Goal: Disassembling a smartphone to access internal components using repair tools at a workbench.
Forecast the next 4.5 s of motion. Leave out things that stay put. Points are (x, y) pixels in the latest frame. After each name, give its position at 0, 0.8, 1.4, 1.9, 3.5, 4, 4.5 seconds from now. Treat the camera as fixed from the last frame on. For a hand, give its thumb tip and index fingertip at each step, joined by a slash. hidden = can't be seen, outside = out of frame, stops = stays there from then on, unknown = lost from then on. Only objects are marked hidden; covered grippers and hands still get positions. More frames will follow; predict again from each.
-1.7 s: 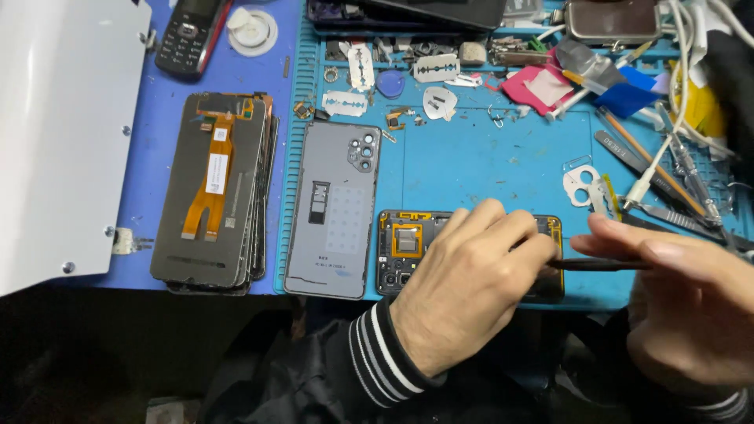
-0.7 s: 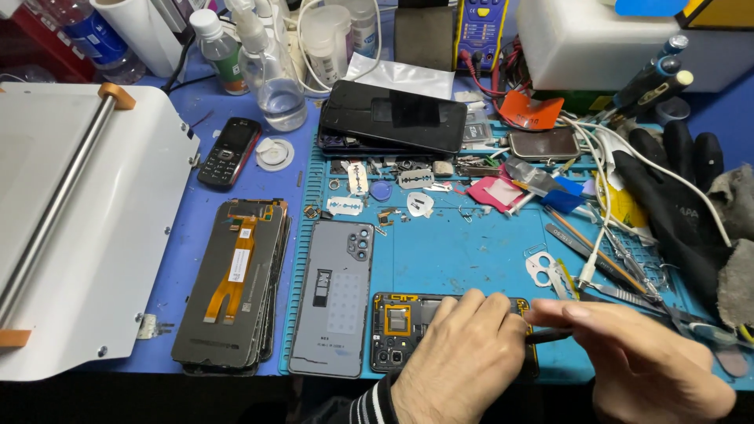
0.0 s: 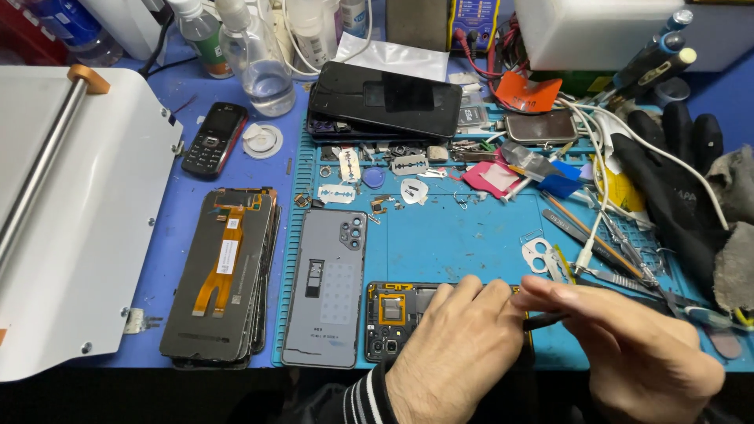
black precision screwdriver: (547, 319) (548, 321) (566, 320) (581, 308) (609, 309) (619, 306) (629, 304)
left hand: (507, 323)/(506, 328) (502, 314)/(504, 331) (508, 316)/(508, 332) (507, 315)/(508, 330) (493, 291)/(492, 326) (304, 244)/(304, 263) (404, 302)/(393, 250)
right hand: (565, 337)/(556, 300) (566, 314)/(584, 295) (599, 332)/(607, 287) (611, 293)/(621, 263) (653, 299)/(636, 257) unknown

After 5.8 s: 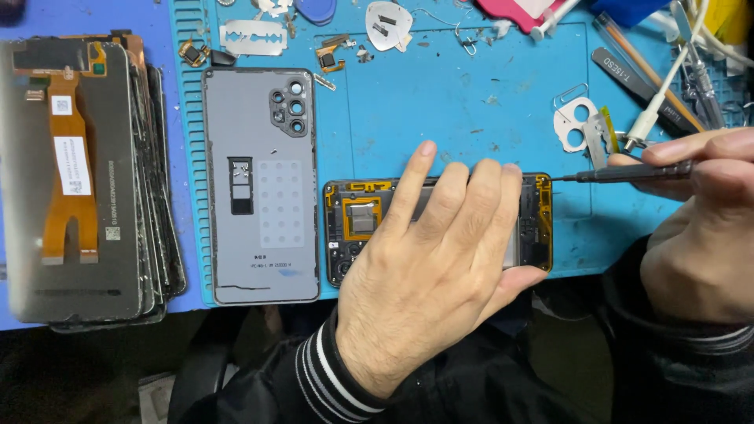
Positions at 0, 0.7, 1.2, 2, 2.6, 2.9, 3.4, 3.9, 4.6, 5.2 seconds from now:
black precision screwdriver: (642, 173) (682, 155) (652, 174) (637, 146) (639, 167) (630, 157) (653, 152) (635, 153) (630, 153) (644, 141)
left hand: (549, 272)/(507, 169) (660, 194)/(697, 131) (678, 207)/(697, 136) (527, 168)/(534, 165) (521, 170)/(528, 168) (523, 173)/(525, 175) (520, 172)/(522, 181) (519, 176)/(523, 179) (520, 175)/(526, 171) (522, 175)/(526, 181)
right hand: (742, 167)/(697, 171) (634, 166)/(743, 144) (654, 200)/outside (600, 149)/(719, 89) (675, 121)/(694, 88) (678, 118)/(728, 78) (664, 146)/(737, 72) (679, 125)/(705, 82) outside/(689, 100) (722, 117)/(723, 68)

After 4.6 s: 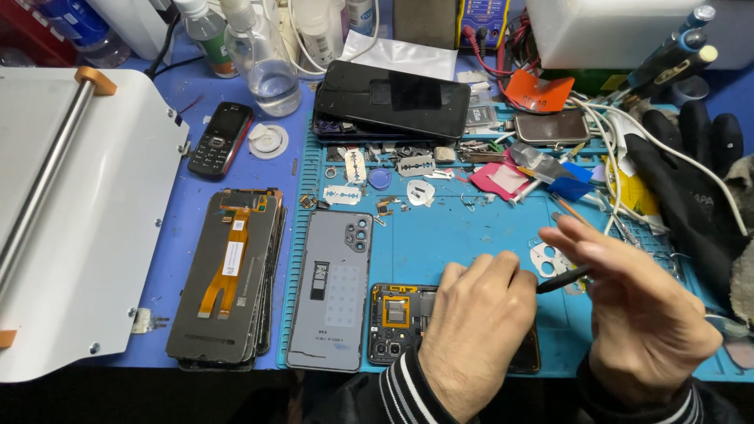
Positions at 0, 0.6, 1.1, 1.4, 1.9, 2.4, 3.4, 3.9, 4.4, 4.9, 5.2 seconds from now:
black precision screwdriver: (565, 278) (571, 272) (578, 270) (613, 272) (604, 286) (601, 290) (595, 286) (593, 290) (602, 296) (592, 309) (611, 301)
left hand: (516, 297)/(520, 294) (517, 297)/(520, 300) (519, 290)/(520, 302) (521, 289)/(523, 316) (524, 278)/(520, 289) (517, 286)/(516, 285) (520, 289)/(524, 293) (516, 288)/(517, 290) (417, 271)/(429, 283) (256, 274)/(272, 286) (326, 293)/(300, 253)
right hand: (638, 300)/(591, 252) (605, 261)/(595, 238) (588, 254)/(622, 230) (642, 248)/(634, 227) (646, 268)/(628, 236) (636, 268)/(631, 236) (624, 262)/(617, 232) (626, 266)/(616, 239) (640, 282)/(609, 261) (623, 314)/(601, 257) (653, 291)/(623, 274)

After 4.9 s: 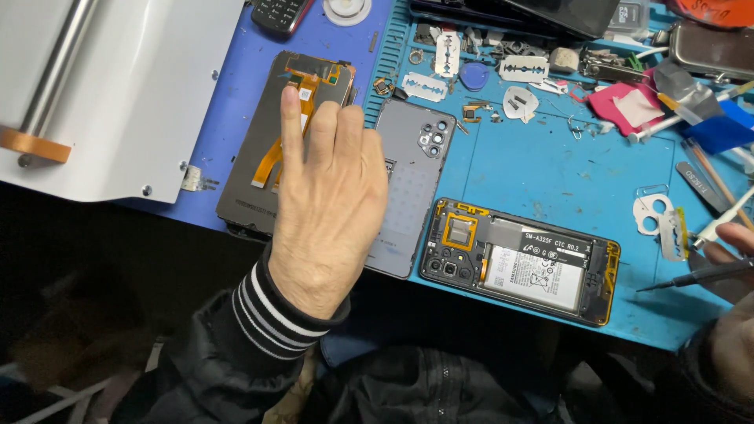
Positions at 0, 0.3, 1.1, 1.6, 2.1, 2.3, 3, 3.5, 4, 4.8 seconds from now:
black precision screwdriver: (705, 276) (736, 273) (734, 241) (740, 239) (746, 252) (723, 247) (722, 223) (717, 225) (726, 216) (720, 221)
left hand: (343, 145)/(357, 162) (424, 185)/(413, 127) (592, 301)/(584, 204) (602, 307)/(596, 214) (677, 245)/(739, 222) (723, 258)/(711, 228) (631, 218)/(637, 220) (612, 223)/(612, 234) (603, 223)/(609, 225) (600, 218)/(608, 229)
right hand: outside/(742, 222) outside outside outside outside outside outside (734, 228)/outside outside outside

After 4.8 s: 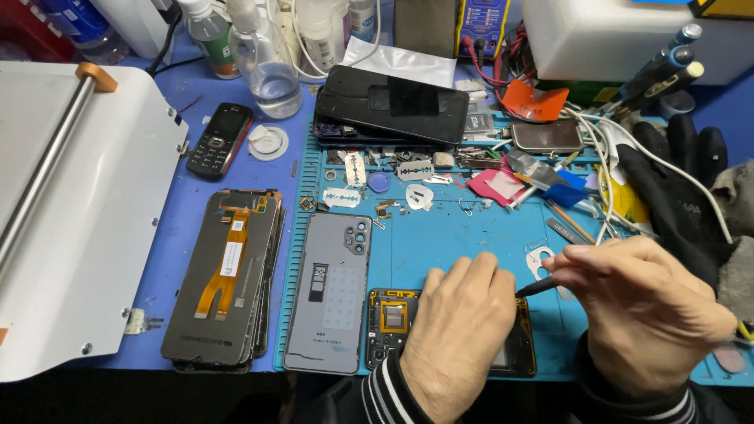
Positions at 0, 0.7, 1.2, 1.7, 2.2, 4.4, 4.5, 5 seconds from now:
black precision screwdriver: (542, 286) (592, 285) (600, 302) (602, 305) (600, 306) (650, 351) (658, 362) (664, 377)
opened smartphone with exposed battery: (450, 333) (450, 333) (450, 333) (450, 333) (450, 333) (450, 333) (477, 346) (475, 333)
left hand: (488, 297)/(494, 304) (492, 297)/(499, 309) (496, 293)/(503, 306) (496, 298)/(501, 305) (503, 292)/(504, 303) (515, 407)/(486, 320) (522, 408)/(498, 322) (524, 394)/(494, 296)
right hand: (695, 305)/(588, 253) (625, 268)/(673, 246) (627, 279)/(677, 254) (624, 277)/(679, 253) (622, 276)/(682, 249) (724, 334)/(685, 329) (734, 353)/(691, 338) (747, 391)/(705, 351)

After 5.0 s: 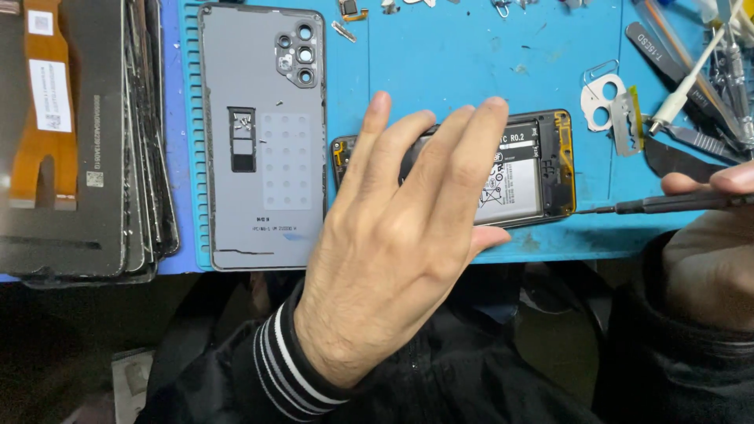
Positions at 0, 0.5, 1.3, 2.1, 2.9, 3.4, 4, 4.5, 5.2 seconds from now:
black precision screwdriver: (672, 204) (647, 211) (587, 226) (587, 215) (547, 208) (573, 200) (578, 198) (557, 201) (580, 175)
opened smartphone with exposed battery: (454, 177) (511, 187) (511, 187) (511, 187) (511, 187) (493, 187) (496, 187) (490, 187) (490, 187)
left hand: (506, 244)/(499, 109) (470, 288)/(428, 105) (432, 235)/(430, 140) (508, 228)/(533, 208) (547, 247)/(542, 163) (463, 190)/(480, 181) (474, 172)/(463, 205) (469, 162)/(457, 207) (466, 171)/(458, 207)

